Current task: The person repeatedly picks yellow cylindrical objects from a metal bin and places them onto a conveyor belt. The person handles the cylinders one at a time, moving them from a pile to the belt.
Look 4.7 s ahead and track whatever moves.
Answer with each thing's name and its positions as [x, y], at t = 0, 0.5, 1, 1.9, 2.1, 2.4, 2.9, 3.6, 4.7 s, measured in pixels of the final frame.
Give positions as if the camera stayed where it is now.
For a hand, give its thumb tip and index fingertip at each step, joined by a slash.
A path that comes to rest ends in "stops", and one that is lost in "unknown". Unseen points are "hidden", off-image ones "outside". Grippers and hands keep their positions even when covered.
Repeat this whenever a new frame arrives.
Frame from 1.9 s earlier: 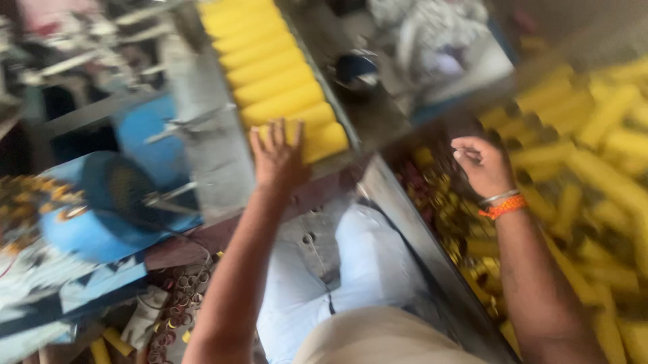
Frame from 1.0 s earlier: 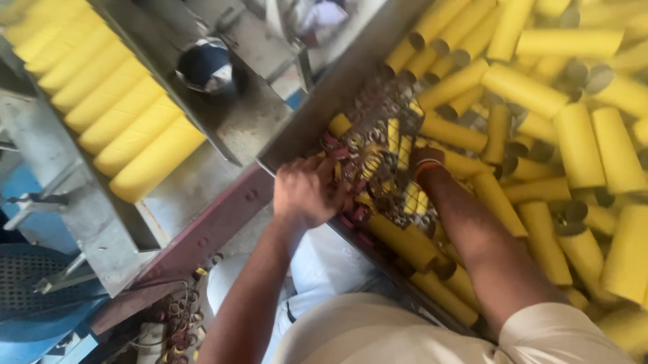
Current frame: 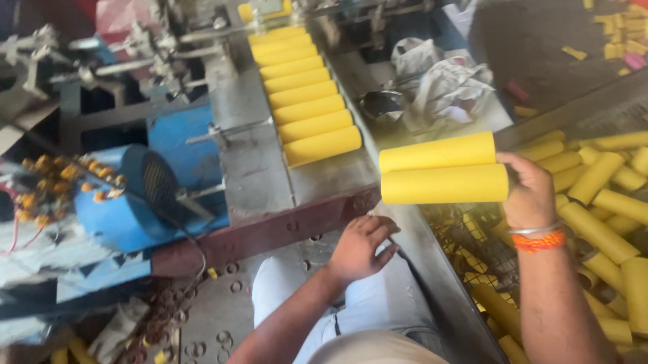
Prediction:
pair of yellow tubes: [442, 169] [377, 150] [323, 160] [310, 121] stops
pair of yellow tubes: hidden hidden hidden hidden hidden hidden [475, 281] [331, 152] [318, 119]
left hand: [395, 250]/[396, 231] [379, 196]/[360, 154] [334, 187]/[329, 142] [447, 233]/[452, 209] [442, 228]/[447, 210] [445, 230]/[443, 206] [452, 220]/[451, 193] [332, 187]/[326, 125] [453, 242]/[458, 219]
right hand: [496, 167]/[496, 153] [419, 151]/[400, 130] [427, 163]/[423, 157] [445, 305]/[441, 278] [429, 306]/[414, 279] [436, 292]/[424, 271] [467, 252]/[460, 231] [364, 139]/[369, 127] [449, 316]/[441, 307]

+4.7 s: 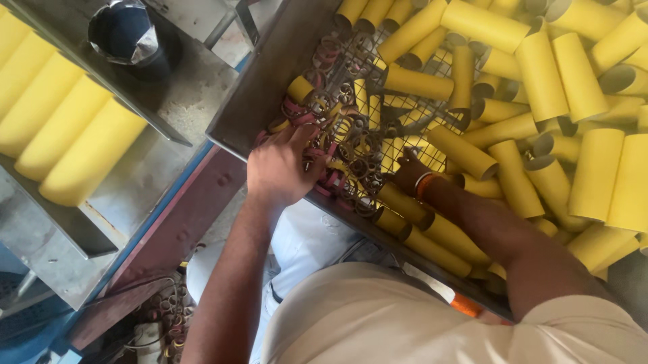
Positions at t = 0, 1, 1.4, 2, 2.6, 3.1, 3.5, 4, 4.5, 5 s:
pair of yellow tubes: hidden [201, 106] [133, 169] [111, 181] stops
pair of yellow tubes: hidden hidden hidden hidden [481, 147] [400, 141] [261, 135] [202, 182] [179, 184] [105, 160]
left hand: [323, 158]/[314, 130] [229, 206]/[157, 193] [190, 205]/[73, 166] [244, 154]/[230, 108] [344, 184]/[347, 146] [335, 187]/[330, 156] [203, 248]/[180, 249] [185, 265]/[142, 267] [207, 217]/[160, 189] [330, 173]/[311, 134]
right hand: [398, 183]/[389, 179] [268, 70]/[266, 65] [158, 128]/[157, 126] [389, 144]/[388, 142] [486, 176]/[488, 159] [443, 121]/[423, 119] [295, 102]/[284, 75] [227, 137]/[214, 122] [213, 151]/[193, 146] [383, 141]/[385, 121]

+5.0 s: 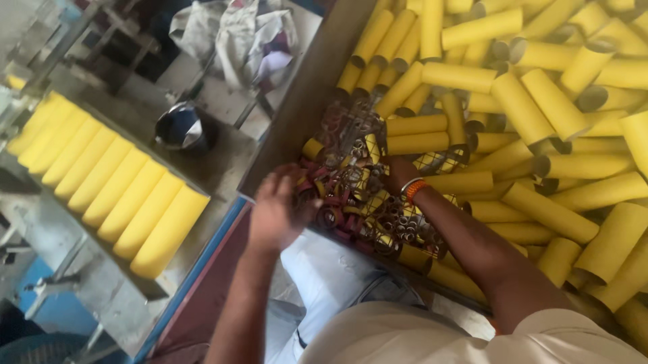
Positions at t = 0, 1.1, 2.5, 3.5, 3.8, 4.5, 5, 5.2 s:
pair of yellow tubes: hidden [359, 129] [193, 220] [151, 221] stops
pair of yellow tubes: hidden hidden hidden [380, 140] [378, 137] [266, 156] [195, 227] [186, 244]
left hand: [318, 202]/[299, 170] [320, 205]/[302, 179] [209, 245]/[170, 219] [338, 203]/[332, 188] [334, 207]/[328, 189] [296, 258]/[264, 232] [220, 260]/[150, 246] [220, 260]/[151, 224]
right hand: [382, 177]/[381, 159] [402, 104]/[391, 97] [252, 174]/[243, 168] [399, 139]/[404, 127] [397, 134]/[405, 125] [309, 126]/[303, 113] [212, 195]/[212, 194] [192, 214]/[206, 209]

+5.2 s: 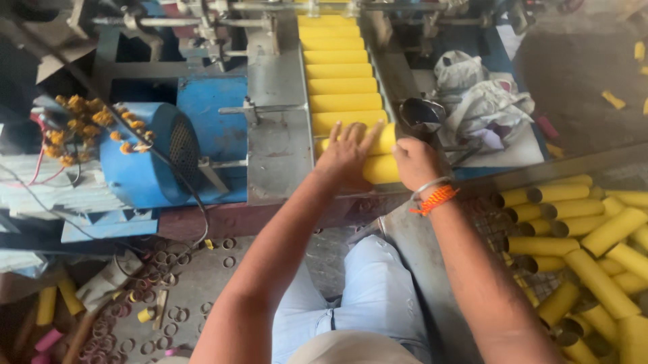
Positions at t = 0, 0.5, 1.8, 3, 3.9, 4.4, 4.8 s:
pair of yellow tubes: [362, 155] [365, 146] [355, 91] stops
pair of yellow tubes: hidden hidden [514, 179] [359, 146] [353, 107] stops
left hand: [370, 188]/[377, 122] [379, 177]/[391, 130] [442, 274]/[452, 255] [349, 184]/[351, 125] [467, 234]/[474, 216] [467, 231]/[467, 208] [479, 229]/[480, 192]
right hand: [393, 144]/[400, 151] [514, 252]/[517, 246] [570, 202]/[585, 191] [439, 150]/[434, 139] [421, 264]/[427, 254] [442, 272]/[441, 264] [566, 252]/[573, 240]

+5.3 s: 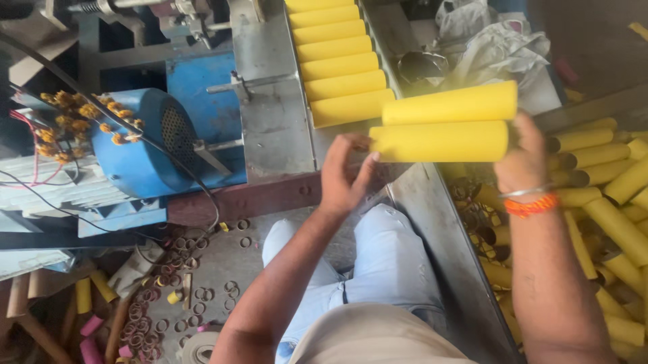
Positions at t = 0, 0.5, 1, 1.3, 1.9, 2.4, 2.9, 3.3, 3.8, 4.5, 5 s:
pair of yellow tubes: [446, 123] [367, 121] [350, 111] [344, 76] stops
pair of yellow tubes: hidden hidden hidden [508, 219] [500, 217] [510, 188] [488, 134] [376, 126] [353, 123] [350, 92] [350, 92]
left hand: [377, 155]/[367, 143] [367, 166]/[366, 88] [398, 139]/[400, 91] [489, 209]/[494, 176] [473, 204]/[465, 182] [480, 196]/[474, 163] [397, 185]/[392, 186] [372, 164]/[355, 101] [359, 158]/[357, 106] [477, 219]/[479, 199] [478, 214]/[477, 196]
right hand: [486, 128]/[493, 102] [413, 119]/[405, 112] [511, 202]/[514, 193] [490, 242]/[502, 236] [466, 199]/[465, 190] [560, 197]/[556, 183] [555, 138]/[556, 130] [412, 117]/[407, 106] [504, 178]/[504, 172] [438, 257]/[440, 244] [440, 253]/[431, 235]

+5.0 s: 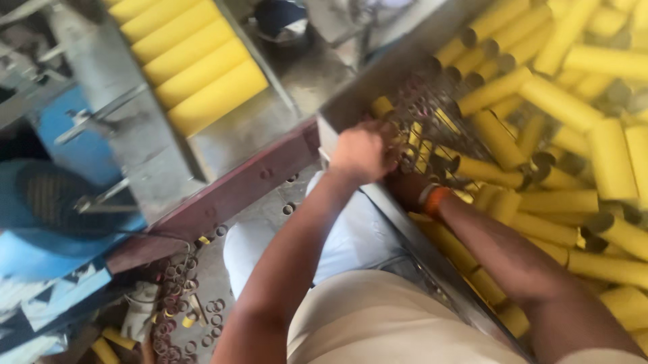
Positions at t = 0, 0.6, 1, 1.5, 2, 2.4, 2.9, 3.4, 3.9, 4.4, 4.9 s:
pair of yellow tubes: hidden [392, 76] [270, 118] [232, 116] [211, 107] stops
pair of yellow tubes: hidden hidden hidden hidden hidden hidden [423, 149] [353, 103] [256, 125] [240, 128] [223, 116]
left hand: [399, 151]/[392, 132] [316, 178]/[317, 174] [268, 169]/[213, 130] [255, 153]/[209, 93] [398, 155]/[389, 124] [393, 151]/[384, 132] [373, 160]/[370, 139] [272, 185]/[270, 187] [262, 171]/[203, 130] [262, 160]/[225, 107] [397, 164]/[390, 131]
right hand: [396, 195]/[381, 181] [467, 46]/[462, 34] [326, 84]/[307, 60] [380, 73]/[378, 67] [422, 165]/[428, 145] [416, 169]/[409, 160] [466, 136]/[463, 124] [412, 62]/[414, 35] [296, 78]/[289, 58] [399, 89]/[401, 83] [421, 175]/[425, 157]

